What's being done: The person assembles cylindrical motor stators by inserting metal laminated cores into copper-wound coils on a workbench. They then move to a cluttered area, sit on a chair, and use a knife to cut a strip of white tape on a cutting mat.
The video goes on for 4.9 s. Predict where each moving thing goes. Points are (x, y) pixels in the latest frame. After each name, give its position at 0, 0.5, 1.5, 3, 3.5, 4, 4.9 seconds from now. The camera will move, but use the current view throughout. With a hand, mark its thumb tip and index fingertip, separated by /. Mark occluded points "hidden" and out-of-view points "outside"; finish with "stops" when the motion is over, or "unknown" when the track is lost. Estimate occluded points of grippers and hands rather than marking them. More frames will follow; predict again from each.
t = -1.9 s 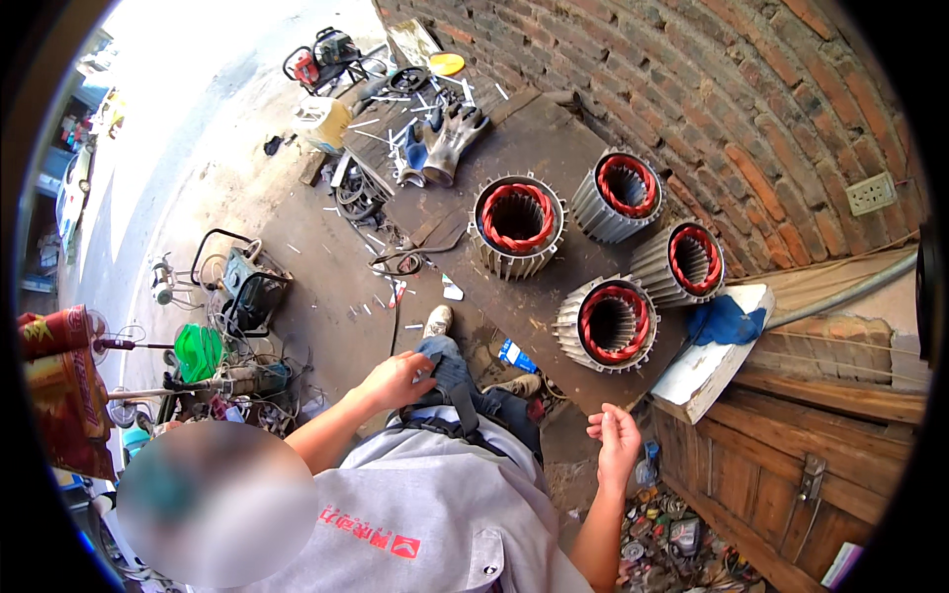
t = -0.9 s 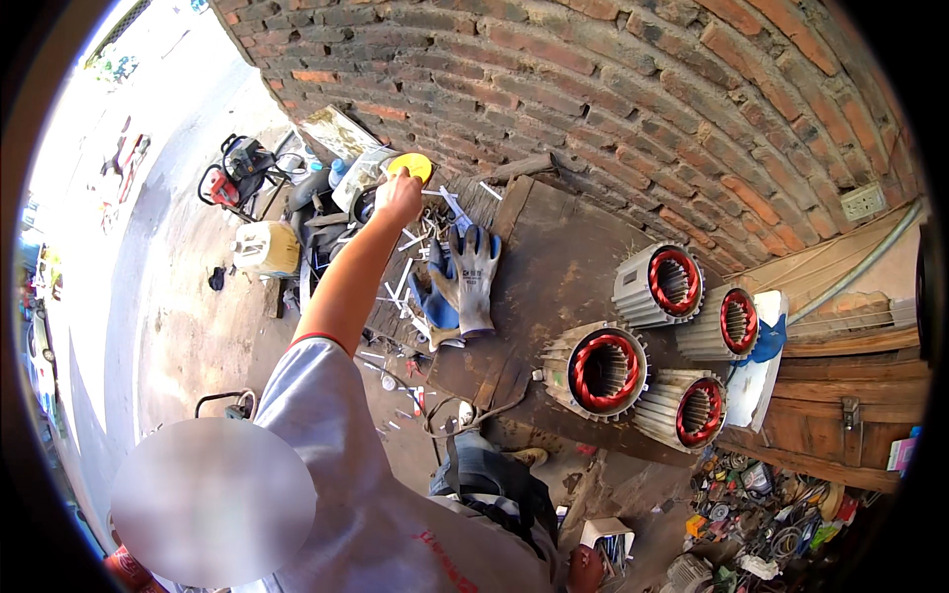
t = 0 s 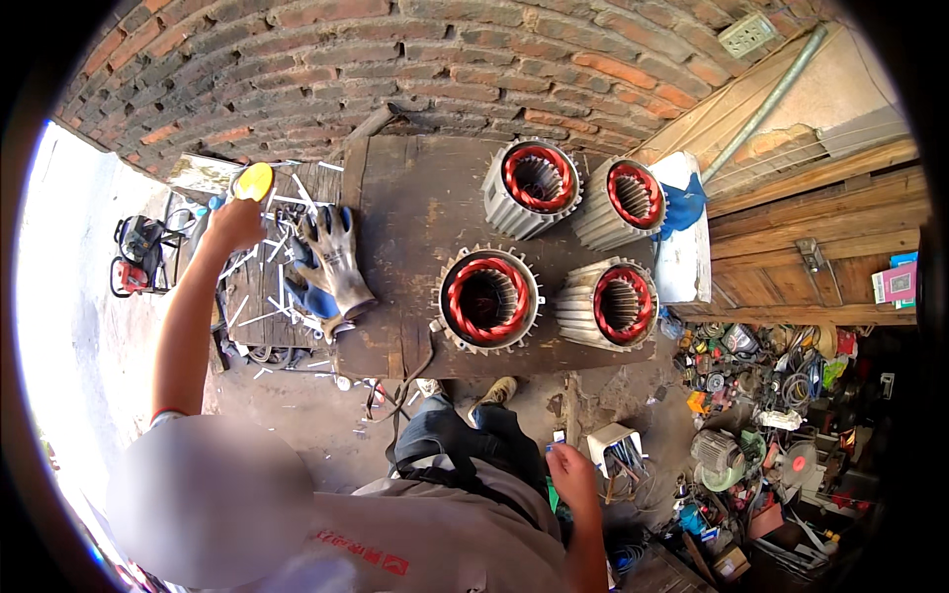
short white strip: hidden (498, 316) hidden (538, 148) (544, 149) hidden hidden
left hand: (254, 232)/(251, 228) (521, 348)/(516, 346) (521, 155)/(513, 138) (524, 152)/(517, 135) (524, 154)/(517, 137) (579, 238)/(589, 227) (664, 494)/(666, 485)
right hand: (549, 455)/(554, 447) (524, 341)/(521, 325) (556, 152)/(558, 148) (552, 152)/(556, 150) (549, 153)/(555, 149) (598, 240)/(611, 242) (661, 495)/(671, 493)

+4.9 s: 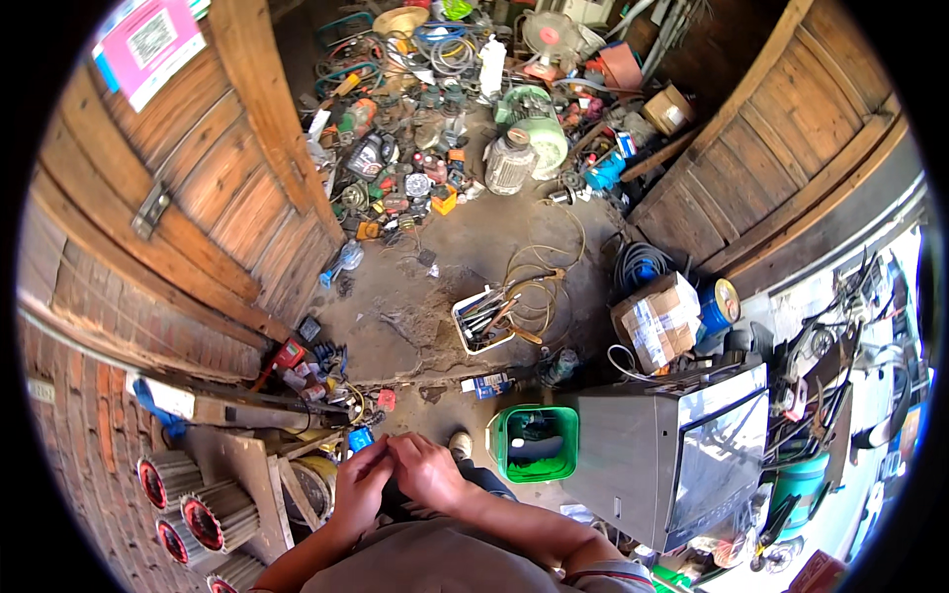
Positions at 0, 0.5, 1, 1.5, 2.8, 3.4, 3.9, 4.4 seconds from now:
left hand: (387, 461)/(388, 441) (387, 369)/(393, 367) (355, 225)/(356, 227) (404, 140)/(403, 142) (485, 27)/(483, 29) (471, 22)/(470, 24) (470, 31)/(469, 32) (487, 25)/(487, 26)
right hand: (396, 456)/(391, 444) (400, 374)/(400, 364) (365, 222)/(364, 222) (421, 123)/(426, 126) (550, 62)/(553, 67) (583, 69)/(589, 72) (558, 22)/(564, 20) (559, 32)/(558, 35)

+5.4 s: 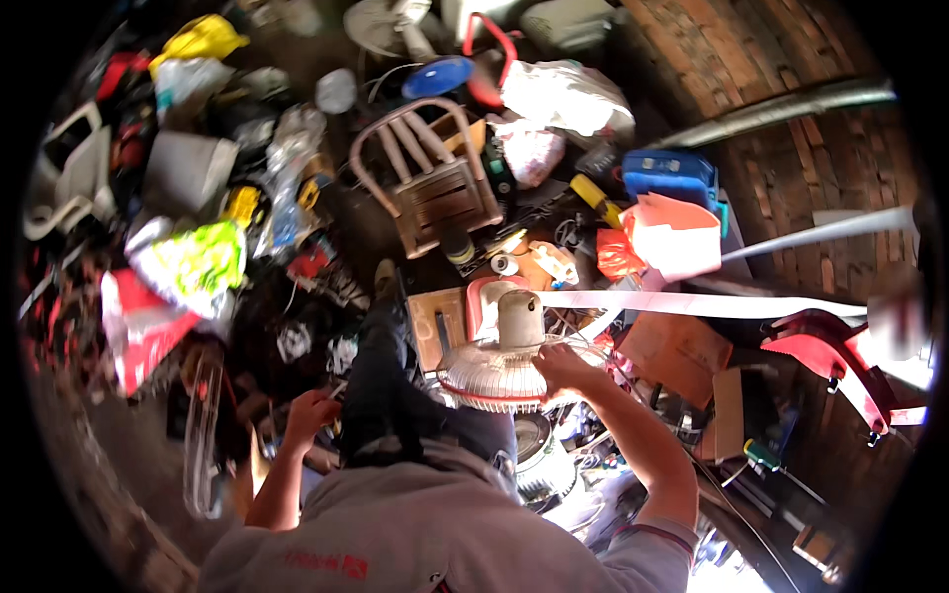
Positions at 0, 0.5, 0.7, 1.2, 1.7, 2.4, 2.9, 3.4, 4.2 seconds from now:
short white strip: (338, 390) (306, 371) (309, 358) (325, 348) (341, 339) (340, 333) (329, 334) (333, 342) (339, 343)
red and white table fan: (512, 366) (521, 378) (532, 394) (581, 454) (597, 487) (586, 462) (583, 444) (573, 447) (575, 438)
left hand: (330, 405)/(330, 403) (295, 382)/(297, 382) (298, 368)/(299, 369) (310, 359)/(311, 363) (322, 344)/(322, 346) (324, 342)/(322, 340) (314, 344)/(312, 344) (318, 348)/(317, 347) (321, 351)/(320, 350)
right hand: (543, 409)/(535, 366) (550, 437)/(558, 387) (567, 467)/(586, 417) (601, 525)/(628, 497) (618, 538)/(623, 532) (608, 498)/(610, 502) (604, 473)/(607, 484) (584, 484)/(589, 489) (593, 476)/(597, 473)

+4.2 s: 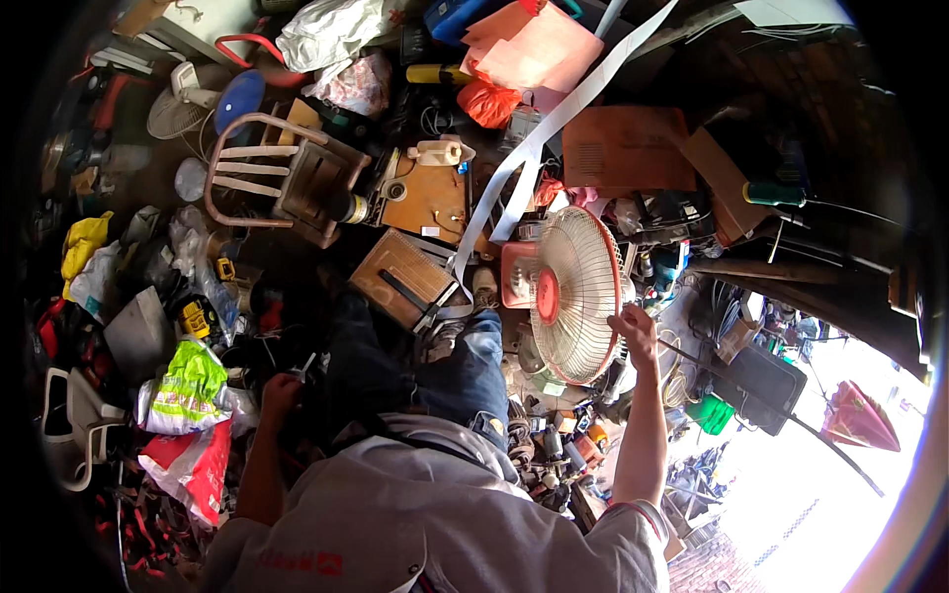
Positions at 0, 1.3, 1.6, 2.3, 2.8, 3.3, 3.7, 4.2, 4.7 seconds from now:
short white strip: (307, 365) (310, 372) (330, 330) hidden hidden hidden (466, 221) (440, 257) (414, 294)
red and white table fan: (572, 294) (630, 279) (630, 298) (635, 330) (626, 322) (600, 297) (563, 269) (558, 267) (550, 254)
small gray metal block: (534, 236) (534, 236) (534, 236) (534, 236) (509, 217) (474, 176) hidden hidden hidden
left hand: (297, 382)/(298, 382) (301, 387)/(302, 388) (322, 340)/(321, 343) (531, 257)/(525, 258) (499, 236)/(496, 234) (466, 198)/(468, 198) (451, 214)/(453, 212) (409, 260)/(407, 260) (400, 289)/(398, 291)
right hand: (613, 322)/(617, 314) (685, 312)/(683, 307) (687, 330)/(684, 330) (656, 337)/(666, 338) (642, 336)/(658, 334) (622, 333)/(648, 324) (588, 323)/(617, 298) (581, 304)/(603, 289) (574, 292)/(599, 271)

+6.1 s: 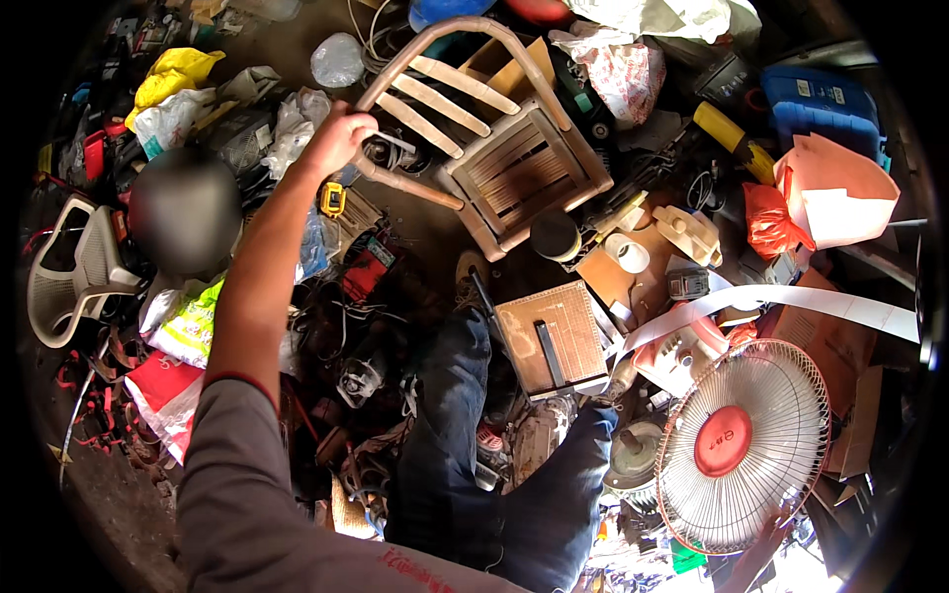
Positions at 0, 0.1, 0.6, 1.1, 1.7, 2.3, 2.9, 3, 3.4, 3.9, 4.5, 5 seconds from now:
short white strip: (391, 141) (384, 161) (368, 181) (394, 149) (373, 150) (370, 248) (457, 300) (471, 308) (522, 337) (509, 320) (519, 322) (519, 316)
red and white table fan: (738, 442) (738, 441) (739, 443) (739, 443) (759, 436) stops
small wooden chair: (477, 145) (469, 152) (451, 167) (470, 159) stops
black-lidded jar with yellow label: (556, 236) (556, 236) (556, 236) (556, 236) (560, 242) (666, 161) (696, 133) stops
open cardboard box of parts: (512, 70) (512, 70) (512, 70) (512, 70) (512, 70) (512, 70) (512, 70) (512, 70) (512, 70) (512, 70) (512, 70) (499, 91)
left hand: (367, 131)/(373, 128) (357, 150)/(364, 147) (343, 169)/(348, 165) (368, 148)/(369, 145) (354, 157)/(356, 153) (360, 253)/(360, 254) (488, 343)/(486, 339) (495, 342)/(493, 339) (504, 333)/(501, 332) (494, 317)/(492, 316) (501, 318)/(500, 318) (503, 313)/(500, 316)
right hand: (776, 517)/(789, 500) (776, 518)/(788, 501) (776, 517)/(788, 501) (787, 497)/(814, 490) (523, 241)/(532, 221) (658, 155)/(692, 160) (680, 140)/(712, 134) (679, 137)/(710, 129) (600, 163)/(610, 164) (592, 179)/(618, 178) (610, 142)/(623, 143) (544, 91)/(547, 96)

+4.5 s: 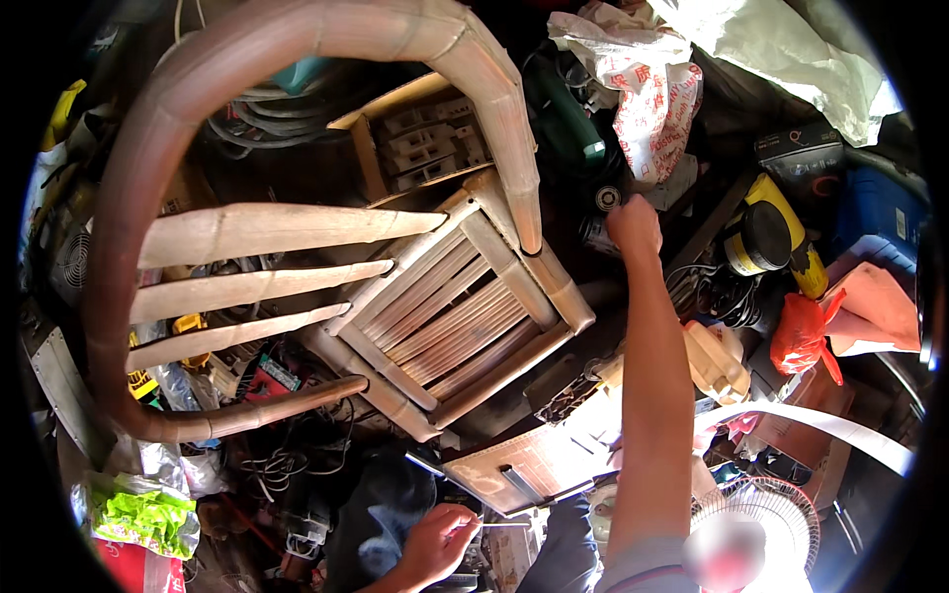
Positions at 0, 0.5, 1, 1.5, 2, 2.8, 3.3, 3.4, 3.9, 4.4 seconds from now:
short white strip: (503, 525) (498, 506) (494, 499) (503, 508) (506, 498) (413, 566) (343, 541) (330, 545) (316, 558) (333, 579)
small wooden chair: (378, 274) (378, 274) (378, 274) (378, 274) (378, 274) (378, 274) (422, 324) (421, 322) (465, 278) (465, 278)
spray can: (599, 234) (626, 249) (626, 249) (626, 249) (626, 249) hidden hidden hidden hidden hidden
open cardboard box of parts: (423, 141) (446, 132) (680, 63) (723, 144) stops
dark round motor part with coiled wire: (232, 278) (232, 278) (232, 278) (232, 278) (232, 278) (232, 278) (232, 278) (232, 278) (232, 278) (271, 256)
left hand: (478, 522)/(475, 518) (477, 509)/(472, 505) (471, 507)/(468, 502) (480, 511)/(474, 506) (481, 507)/(481, 502) (402, 569)/(399, 567) (346, 563)/(348, 558) (334, 567)/(339, 561) (322, 578)/(329, 576) outside
right hand: (613, 207)/(626, 204) (532, 132)/(533, 137) (757, 141)/(745, 139) (706, 110)/(722, 118) (680, 154)/(675, 128) (102, 389)/(92, 361) (202, 306)/(239, 291) (204, 303)/(244, 286) (260, 278)/(280, 249) (299, 271)/(316, 262)

